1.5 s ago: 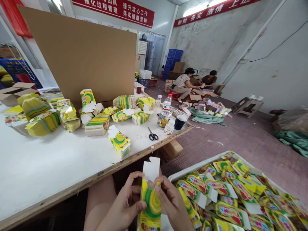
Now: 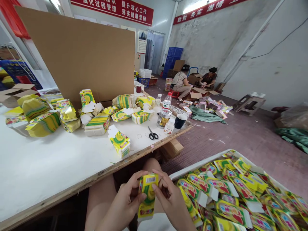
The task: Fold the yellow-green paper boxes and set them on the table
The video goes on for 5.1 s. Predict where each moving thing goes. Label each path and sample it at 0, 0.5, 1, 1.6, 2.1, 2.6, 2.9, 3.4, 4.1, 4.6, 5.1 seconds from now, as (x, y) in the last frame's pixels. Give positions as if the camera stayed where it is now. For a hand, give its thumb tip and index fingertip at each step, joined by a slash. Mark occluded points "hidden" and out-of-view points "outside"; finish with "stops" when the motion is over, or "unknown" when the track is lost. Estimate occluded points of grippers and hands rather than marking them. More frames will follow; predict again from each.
yellow-green paper box: (148, 195) (190, 184) (192, 192) stops
yellow-green paper box: (119, 139) (119, 139) (119, 139) (144, 176) (142, 184) (143, 186) (143, 182) (141, 181) (148, 191) (148, 192) (151, 199)
left hand: (147, 193)/(148, 172) (137, 165)/(134, 147) (123, 154)/(126, 149) (136, 188)/(132, 165) (137, 180)/(145, 170) (140, 189)/(149, 176) (141, 182)/(148, 177) (141, 178)/(145, 177) (143, 181)/(139, 165) (147, 188)/(145, 173) (151, 197)/(149, 174)
right hand: (153, 183)/(152, 171) (179, 178)/(177, 171) (161, 178)/(157, 177) (155, 181)/(153, 175) (150, 189)/(147, 182) (149, 185)/(140, 184) (146, 189)/(137, 184) (145, 187)/(142, 191) (154, 185)/(154, 172) (154, 186)/(156, 172) (159, 180)/(156, 180)

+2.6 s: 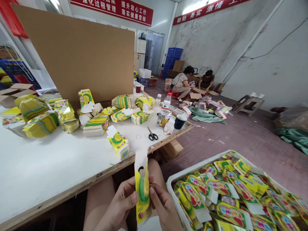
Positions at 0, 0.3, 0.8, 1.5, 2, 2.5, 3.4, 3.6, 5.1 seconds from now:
yellow-green paper box: (142, 189) (142, 185) (140, 184) (147, 194) (148, 195) (150, 203) (147, 199) (148, 198) (189, 192)
yellow-green paper box: (118, 140) (118, 140) (118, 140) (118, 140) (118, 140) (118, 140) (118, 140) (118, 140) (137, 158)
left hand: (139, 193)/(149, 179) (141, 185)/(148, 180) (140, 181)/(144, 180) (143, 184)/(139, 167) (146, 191)/(145, 176) (151, 201)/(148, 176) (147, 193)/(148, 175) (146, 193)/(148, 176) (125, 172)/(132, 164)
right hand: (149, 188)/(139, 186) (145, 192)/(137, 186) (144, 190)/(141, 194) (153, 188)/(154, 174) (154, 188)/(155, 174) (159, 183)/(156, 182) (150, 188)/(151, 175) (150, 188)/(151, 175) (165, 179)/(155, 178)

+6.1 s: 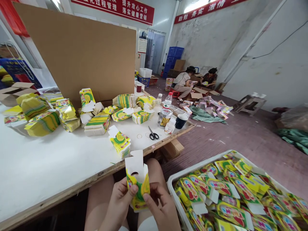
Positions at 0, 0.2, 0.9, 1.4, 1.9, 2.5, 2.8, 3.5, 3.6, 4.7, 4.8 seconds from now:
yellow-green paper box: (138, 185) (141, 183) (146, 204) (146, 200) (146, 200) (151, 200) (192, 190) stops
yellow-green paper box: (120, 141) (120, 141) (120, 141) (120, 141) (120, 141) (120, 141) (120, 141) (125, 146) (143, 164) (139, 182) (141, 180)
left hand: (139, 186)/(143, 180) (140, 183)/(139, 176) (145, 203)/(145, 187) (144, 195)/(147, 179) (145, 195)/(149, 175) (151, 195)/(154, 178) (128, 156)/(123, 140) (124, 163)/(131, 157) (132, 179)/(140, 172) (139, 181)/(142, 176) (140, 180)/(136, 169)
right hand: (145, 192)/(144, 191) (146, 190)/(147, 197) (154, 188)/(149, 193) (156, 189)/(149, 178) (148, 191)/(149, 176) (158, 184)/(155, 178) (182, 182)/(183, 176) (158, 181)/(152, 181) (161, 179)/(152, 177) (146, 189)/(146, 194) (146, 188)/(147, 192)

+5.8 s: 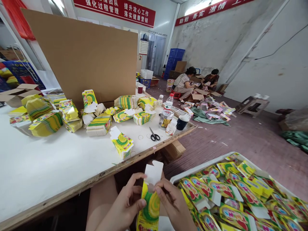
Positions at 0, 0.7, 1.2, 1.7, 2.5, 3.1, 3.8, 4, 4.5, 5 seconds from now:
yellow-green paper box: (150, 204) (147, 200) (148, 200) (192, 189) stops
yellow-green paper box: (122, 141) (122, 141) (122, 141) (122, 141) (159, 169) (143, 190) (144, 182) (145, 184) (148, 193) (149, 199)
left hand: (149, 201)/(148, 177) (146, 195)/(151, 178) (150, 196)/(153, 180) (131, 154)/(127, 141) (144, 197)/(154, 191) (139, 190)/(148, 175) (142, 180)/(135, 165) (141, 181)/(133, 168) (144, 186)/(144, 172) (147, 193)/(148, 182)
right hand: (155, 187)/(154, 198) (151, 190)/(151, 177) (154, 187)/(151, 177) (189, 185)/(189, 180) (161, 178)/(156, 173) (151, 186)/(148, 180) (149, 187)/(150, 190) (152, 187)/(154, 177) (155, 187)/(155, 172) (156, 185)/(153, 177)

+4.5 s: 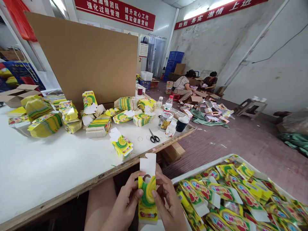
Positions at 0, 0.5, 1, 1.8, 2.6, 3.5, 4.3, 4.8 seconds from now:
yellow-green paper box: (148, 195) (150, 202) (155, 208) (150, 202) (149, 202) (149, 206) (176, 199) (193, 195)
left hand: (144, 188)/(144, 174) (147, 195)/(148, 185) (152, 206)/(152, 198) (147, 194)/(151, 179) (147, 195)/(150, 177) (145, 189)/(150, 179) (129, 161)/(131, 151) (122, 153)/(124, 149)
right hand: (155, 190)/(155, 174) (156, 187)/(153, 179) (157, 188)/(155, 199) (157, 192)/(152, 178) (151, 191)/(150, 175) (155, 190)/(152, 183) (171, 179)/(170, 181) (159, 182)/(156, 184)

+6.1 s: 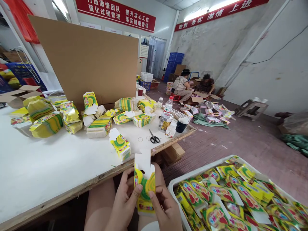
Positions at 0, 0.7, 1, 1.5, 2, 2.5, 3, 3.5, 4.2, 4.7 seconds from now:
yellow-green paper box: (145, 187) (151, 205) (148, 201) (149, 202) (158, 204) (190, 194) stops
yellow-green paper box: (120, 142) (120, 142) (120, 142) (120, 142) (120, 142) (118, 141) (141, 165) (143, 194) (142, 191) (145, 188)
left hand: (141, 184)/(139, 171) (148, 210)/(146, 177) (145, 199)/(149, 182) (148, 202)/(150, 179) (156, 198)/(158, 180) (122, 151)/(123, 148) (128, 180)/(137, 171) (137, 189)/(147, 174) (144, 183)/(149, 179) (150, 190)/(155, 180)
right hand: (149, 192)/(149, 196) (160, 190)/(157, 181) (158, 193)/(153, 181) (152, 193)/(153, 179) (163, 187)/(161, 182) (178, 183)/(177, 181) (163, 182)/(154, 181) (152, 193)/(149, 187) (151, 192)/(148, 187) (150, 192)/(147, 194)

